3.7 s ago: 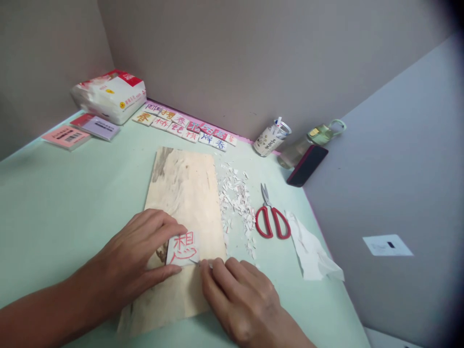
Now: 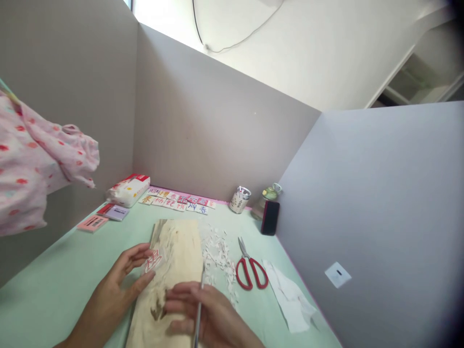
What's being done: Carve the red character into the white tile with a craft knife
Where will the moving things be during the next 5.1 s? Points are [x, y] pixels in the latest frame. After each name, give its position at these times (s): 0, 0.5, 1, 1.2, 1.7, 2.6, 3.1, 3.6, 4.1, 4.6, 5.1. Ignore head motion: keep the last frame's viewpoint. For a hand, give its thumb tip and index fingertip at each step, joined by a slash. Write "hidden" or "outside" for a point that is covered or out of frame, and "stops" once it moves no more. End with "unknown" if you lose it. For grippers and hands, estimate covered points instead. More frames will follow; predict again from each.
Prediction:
white tile with red character: [153, 261] [153, 267] [165, 283] [169, 288] stops
silver craft knife: [198, 319] [191, 272] [224, 254] [207, 273] [196, 290] [196, 293] [195, 292] [197, 290] [197, 288] [197, 288] [195, 285]
left hand: [151, 264]/[144, 248] [149, 272]/[145, 257] [160, 290]/[158, 266] [165, 298]/[168, 271] [172, 294]/[176, 273] [174, 293]/[175, 275] [174, 293]/[176, 275] [171, 298]/[176, 276] [172, 293]/[176, 275] [167, 296]/[176, 275] [171, 294]/[177, 274]
right hand: [197, 280]/[181, 285] [188, 241]/[184, 242] [221, 239]/[214, 244] [211, 274]/[201, 270] [204, 290]/[193, 289] [202, 293]/[190, 297] [201, 292]/[190, 289] [201, 291]/[191, 287] [201, 290]/[190, 287] [201, 288]/[191, 287] [203, 289]/[191, 283]

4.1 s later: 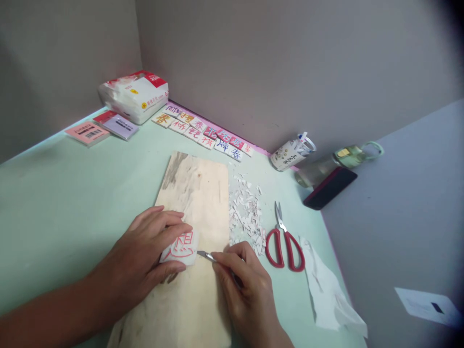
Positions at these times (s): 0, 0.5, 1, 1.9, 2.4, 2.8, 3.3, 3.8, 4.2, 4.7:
silver craft knife: [219, 261] [218, 259] [216, 255] [218, 260] [218, 262] [216, 261] [215, 260] [213, 259] [210, 264] [208, 261]
left hand: [184, 254]/[192, 234] [178, 253]/[191, 234] [183, 256]/[193, 234] [174, 251]/[192, 235] [184, 260]/[190, 234] [188, 261]/[188, 234] [187, 258]/[188, 235] [186, 256]/[187, 236] [189, 257]/[186, 235] [192, 258]/[185, 237]
right hand: [223, 263]/[210, 256] [224, 260]/[210, 256] [227, 263]/[211, 251] [227, 265]/[212, 255] [229, 266]/[214, 261] [227, 267]/[211, 263] [226, 266]/[210, 264] [224, 263]/[209, 264] [224, 282]/[208, 259] [222, 281]/[209, 254]

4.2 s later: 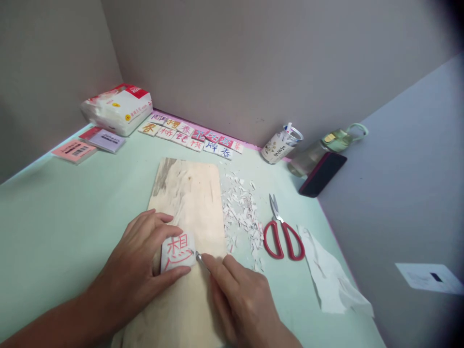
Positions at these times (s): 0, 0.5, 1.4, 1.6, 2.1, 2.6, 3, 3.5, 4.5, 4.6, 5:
silver craft knife: [205, 263] [203, 260] [203, 255] [203, 254] [203, 253] [202, 250] [202, 247] [201, 244] [200, 243] [200, 242] [209, 227]
right hand: [221, 279]/[203, 259] [218, 278]/[203, 253] [217, 271]/[201, 249] [218, 266]/[202, 247] [218, 267]/[202, 248] [219, 265]/[201, 244] [217, 265]/[200, 242] [216, 261]/[201, 240] [213, 266]/[199, 240] [214, 264]/[199, 240] [218, 247]/[205, 233]

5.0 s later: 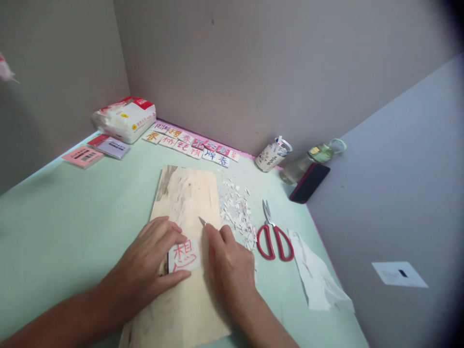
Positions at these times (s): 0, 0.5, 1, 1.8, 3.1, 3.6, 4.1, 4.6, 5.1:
white tile with red character: [184, 256] [181, 257] [179, 263] [185, 266] [180, 270] [179, 259] [183, 258] [204, 239] [163, 225]
silver craft knife: [208, 229] [210, 249] [208, 250] [223, 239] [210, 256] [277, 224] [223, 250] [240, 238] [218, 269]
left hand: [184, 259]/[185, 243] [179, 262]/[185, 243] [178, 265]/[189, 249] [182, 284]/[182, 248] [180, 272]/[188, 255] [181, 272]/[177, 242] [182, 269]/[178, 238] [181, 265]/[176, 250] [162, 239]/[155, 206]
right hand: [216, 247]/[204, 235] [200, 255]/[204, 254] [197, 260]/[200, 270] [201, 261]/[211, 262] [195, 275]/[197, 274] [256, 225]/[256, 225] [195, 276]/[206, 262] [214, 250]/[222, 244] [216, 257]/[201, 259]

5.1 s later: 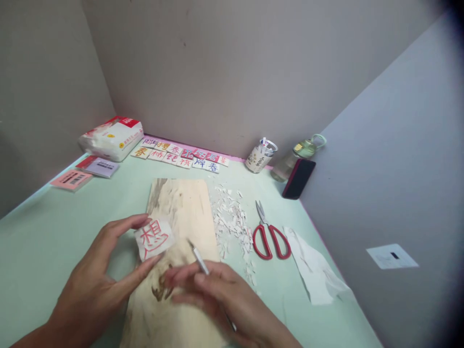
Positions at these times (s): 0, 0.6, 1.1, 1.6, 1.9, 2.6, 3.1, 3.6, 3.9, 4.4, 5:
white tile with red character: [154, 238] [175, 256] [176, 256] [176, 256] [176, 256] [176, 256] [177, 259] [179, 269] [177, 270] [180, 265] [172, 258]
silver craft knife: [207, 274] [222, 266] [208, 273] [213, 273] [212, 276] [214, 274] [210, 271] [205, 274] [207, 277] [208, 276] [226, 265]
left hand: [153, 251]/[145, 220] [175, 269]/[181, 242] [178, 267]/[184, 241] [180, 266]/[184, 242] [183, 263]/[184, 242] [182, 266]/[183, 242] [179, 263]/[187, 247] [182, 265]/[191, 268] [184, 264]/[187, 272] [173, 261]/[175, 275] [189, 288]/[206, 267]
right hand: [204, 262]/[192, 266] [226, 271]/[211, 253] [221, 283]/[204, 273] [221, 278]/[205, 273] [220, 279]/[204, 274] [220, 277]/[205, 270] [220, 278]/[205, 268] [219, 283]/[204, 272] [220, 284]/[204, 279] [218, 283]/[204, 279] [232, 268]/[219, 260]

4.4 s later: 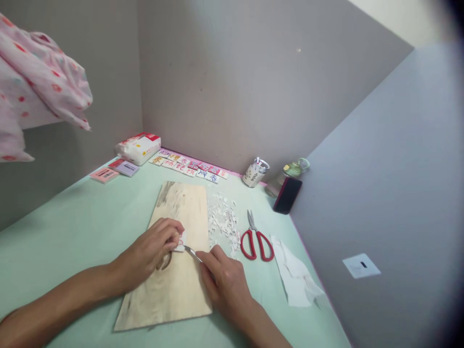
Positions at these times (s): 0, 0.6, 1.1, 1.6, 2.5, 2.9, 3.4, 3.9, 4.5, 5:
white tile with red character: [178, 242] [174, 234] [176, 239] stops
silver craft knife: [198, 258] [213, 250] [211, 251] [205, 254] [204, 252] [202, 251] [200, 251] [198, 251] [197, 247] [198, 243]
left hand: [174, 236]/[174, 250] [183, 258]/[198, 245] [168, 244]/[177, 221] [168, 245]/[178, 225] [168, 247]/[180, 226] [169, 247]/[181, 227] [169, 247]/[181, 228] [169, 247]/[180, 229] [172, 246]/[180, 228] [174, 248]/[181, 229]
right hand: [206, 264]/[195, 260] [218, 252]/[209, 246] [213, 252]/[204, 248] [207, 255]/[197, 256] [206, 251]/[196, 253] [203, 251]/[195, 252] [201, 249]/[193, 252] [199, 250]/[191, 250] [204, 249]/[195, 246] [209, 246]/[200, 239]

